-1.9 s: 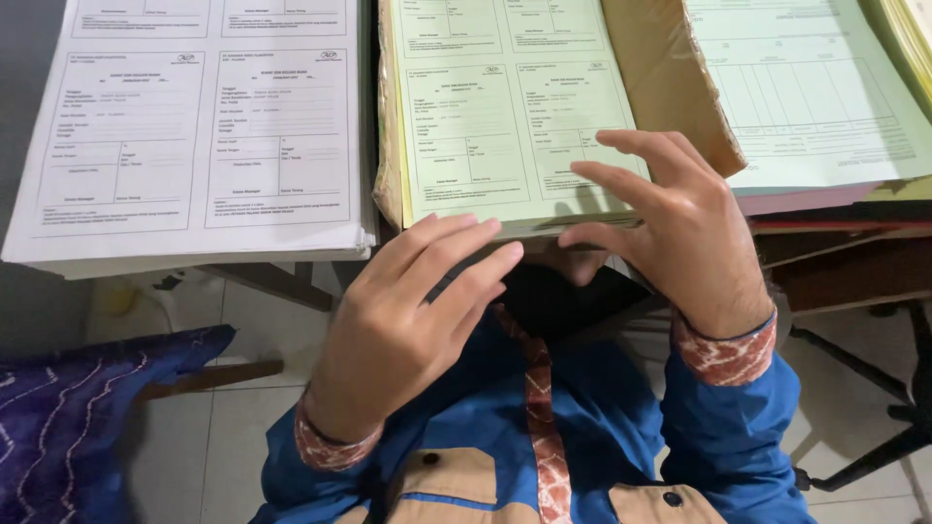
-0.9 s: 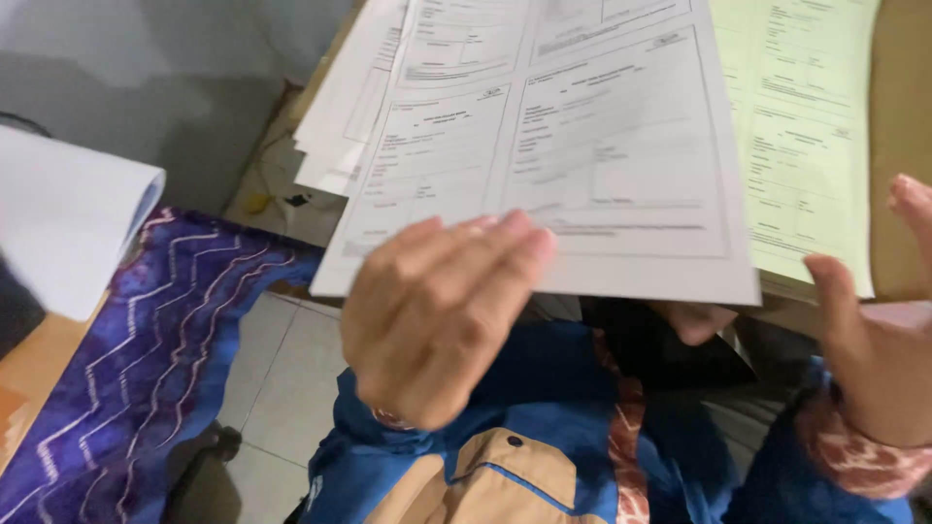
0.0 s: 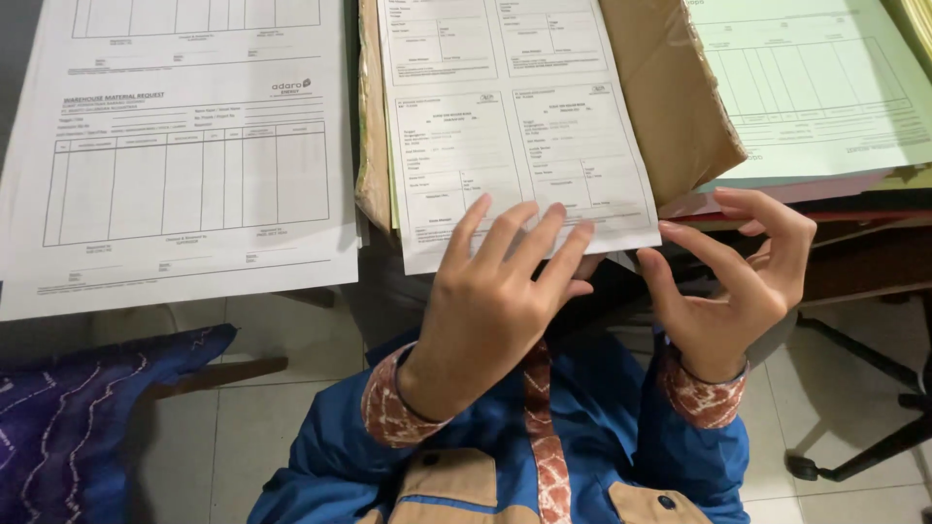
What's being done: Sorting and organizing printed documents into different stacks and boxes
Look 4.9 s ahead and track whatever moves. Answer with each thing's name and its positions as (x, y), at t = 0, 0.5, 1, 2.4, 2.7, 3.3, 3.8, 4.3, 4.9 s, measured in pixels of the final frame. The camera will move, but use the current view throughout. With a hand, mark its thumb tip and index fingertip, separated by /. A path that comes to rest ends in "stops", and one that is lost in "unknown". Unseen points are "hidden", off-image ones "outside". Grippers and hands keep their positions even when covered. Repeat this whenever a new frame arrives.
white four-panel form: (502, 87) (521, 48) (521, 48) (521, 48) hidden hidden hidden hidden hidden
yellow form with emblem: hidden outside outside (518, 103) (521, 34) stops
green material request form: (786, 36) (786, 36) (786, 36) (786, 36) (786, 36) (786, 36) (849, 129) (734, 123) (665, 137)
left hand: (589, 270)/(585, 225) (583, 219)/(594, 179) (713, 266)/(722, 232) (533, 336)/(548, 292) (525, 236)/(538, 196) (573, 240)/(574, 193) (859, 239)/(910, 254) (635, 182)/(606, 172) (460, 177)/(464, 179)

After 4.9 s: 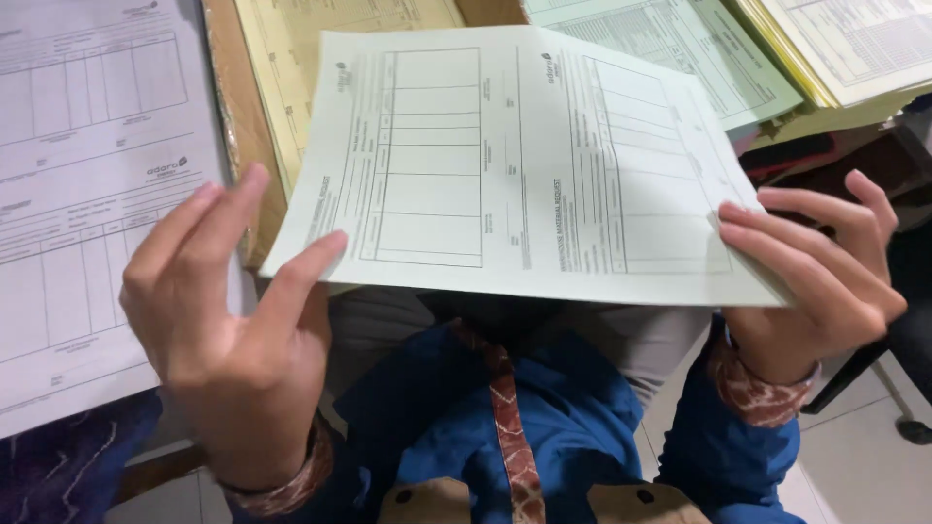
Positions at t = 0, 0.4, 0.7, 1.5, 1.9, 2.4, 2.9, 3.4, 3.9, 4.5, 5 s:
green material request form: (524, 160) (510, 226) (385, 202) (300, 110) (300, 110) (300, 110) hidden hidden hidden hidden hidden
white material request form: (80, 167) (80, 167) (80, 167) (79, 210) (328, 98) (406, 128) (386, 133) (372, 93) stops
left hand: (336, 239)/(336, 241) (335, 212)/(319, 233) (194, 368)/(128, 334) outside (313, 349)/(323, 321) (386, 295)/(405, 279) (331, 315)/(330, 242) (337, 296)/(257, 171) (343, 294)/(283, 156) (320, 287)/(309, 158) (581, 328)/(579, 257)
right hand: (711, 287)/(722, 233) (658, 489)/(623, 392) (398, 372)/(385, 350) (378, 287)/(342, 181) (451, 349)/(451, 260) (542, 242)/(529, 238) (546, 226)/(527, 200) (501, 241)/(528, 129) (492, 239)/(532, 116) (493, 243)/(542, 107) (893, 114)/outside

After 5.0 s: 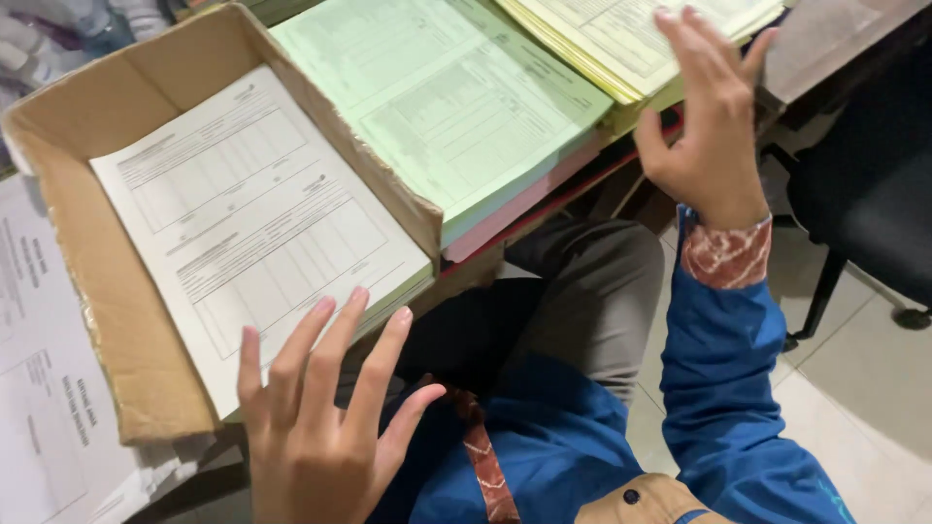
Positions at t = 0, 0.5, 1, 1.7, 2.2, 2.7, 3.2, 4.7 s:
yellow grid form with blue marks: (619, 15) (619, 15) outside outside outside outside (483, 123) (222, 280)
yellow grid form: hidden hidden hidden hidden hidden hidden (559, 51) (414, 157)
left hand: (438, 377)/(399, 321) (486, 317)/(464, 272) (460, 265)/(452, 246) (462, 254)/(455, 240) (454, 258)/(445, 240) (446, 253)/(439, 239) (476, 189)/(481, 193) (322, 439)/(295, 381)
right hand: (645, 104)/(647, 30) (657, 85)/(650, 57) (677, 53)/(663, 66) (695, 53)/(685, 59) (699, 70)/(679, 75) (712, 65)/(711, 72) (529, 229)/(526, 241) (364, 298)/(341, 295)

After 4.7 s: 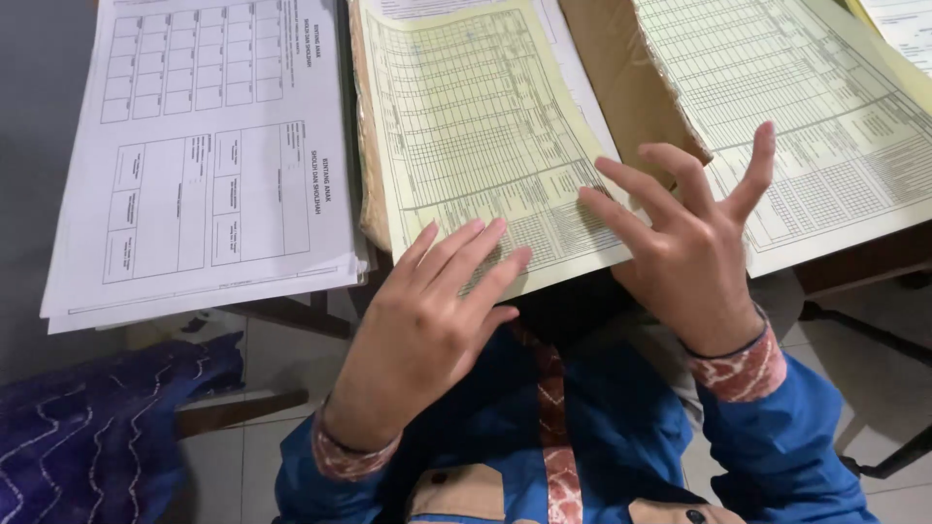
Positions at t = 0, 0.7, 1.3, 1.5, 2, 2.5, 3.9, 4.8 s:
yellow grid form with blue marks: (473, 138) (505, 85) (526, 90) (526, 90) (526, 90) (526, 90) hidden hidden
yellow grid form: (772, 95) (817, 85) outside outside outside (904, 20) stops
green two-panel checklist form: (753, 13) (753, 13) (753, 13) (753, 13) (745, 45) (757, 63) (496, 121) (460, 80)
left hand: (512, 314)/(526, 253) (517, 233)/(528, 188) (616, 252)/(636, 203) (741, 287)/(766, 255) (795, 196)/(841, 166) (788, 173)/(766, 203) (454, 281)/(462, 269) (415, 287)/(397, 263)
right hand: (585, 213)/(584, 199) (839, 210)/(838, 191) outside outside outside (868, 213)/(894, 167) (562, 227)/(558, 226) (555, 223)/(569, 169)

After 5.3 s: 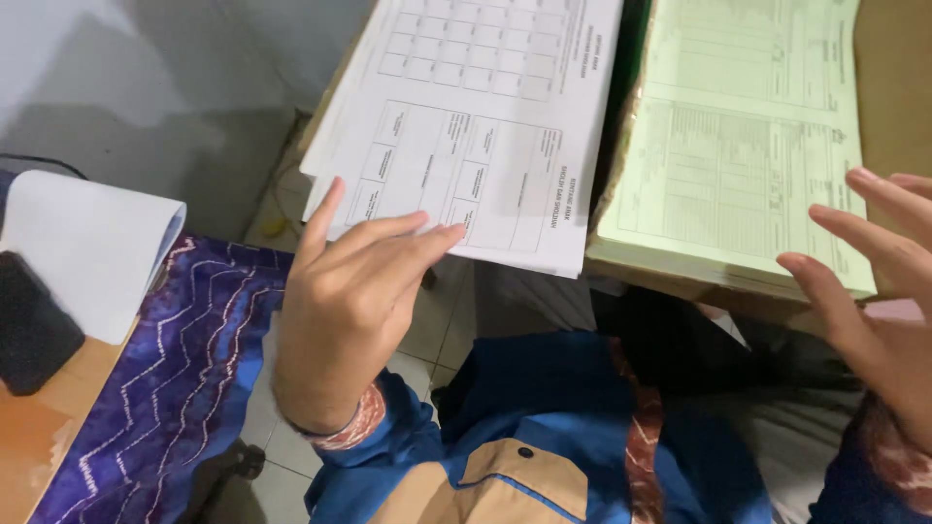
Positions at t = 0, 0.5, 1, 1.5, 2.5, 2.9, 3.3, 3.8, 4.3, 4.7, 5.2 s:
yellow grid form: outside outside outside outside outside outside outside outside outside (872, 188) (764, 118)
small white worksheet with boxes: (466, 102) (515, 117) (616, 249) (726, 237) (751, 112) (735, 107) (735, 107) (735, 107) (735, 107) (735, 107) hidden
left hand: (427, 250)/(454, 230) (470, 243)/(464, 236) (654, 453)/(669, 440) (770, 365)/(781, 367) (800, 333)/(772, 235) outside outside outside outside (700, 309)/(804, 291) (797, 347)/(816, 275)
right hand: (793, 258)/(821, 212) (665, 220)/(738, 147) (873, 502)/(909, 470) outside outside outside outside outside outside outside (893, 287)/(905, 273)

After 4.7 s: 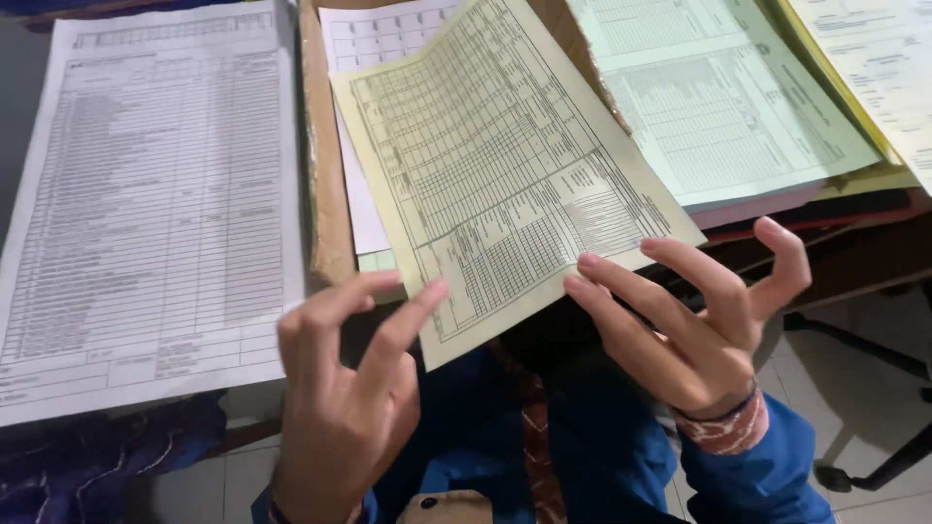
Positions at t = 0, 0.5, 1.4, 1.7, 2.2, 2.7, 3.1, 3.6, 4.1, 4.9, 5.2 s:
yellow grid form: (495, 160) (426, 123) (426, 123) (426, 123) (426, 123) hidden hidden hidden hidden hidden hidden
green two-panel checklist form: (692, 61) (692, 61) (712, 77) (705, 112) (520, 166) (352, 155) (366, 140) (366, 140) (366, 140) (366, 140) hidden
white long checklist form: (153, 189) (153, 189) (153, 189) (153, 189) (153, 189) (153, 189) (153, 189) (120, 204) (334, 207) (468, 146) (473, 118)
left hand: (381, 332)/(437, 283) (502, 310)/(475, 251) (507, 302)/(487, 249) (524, 294)/(506, 247) (477, 330)/(481, 317) (393, 328)/(407, 312) (387, 304)/(399, 277) (257, 402)/(162, 328) (373, 367)/(361, 353) (493, 289)/(505, 276) (496, 266)/(502, 234)
right hand: (589, 294)/(570, 279) (542, 230)/(532, 221) (756, 185)/(765, 188) (728, 226)/(717, 246) (556, 342)/(546, 339) (440, 310)/(426, 295) (482, 279)/(459, 229) (478, 281)/(467, 213) (454, 271)/(450, 222) (594, 288)/(587, 243) (578, 242)/(586, 222)

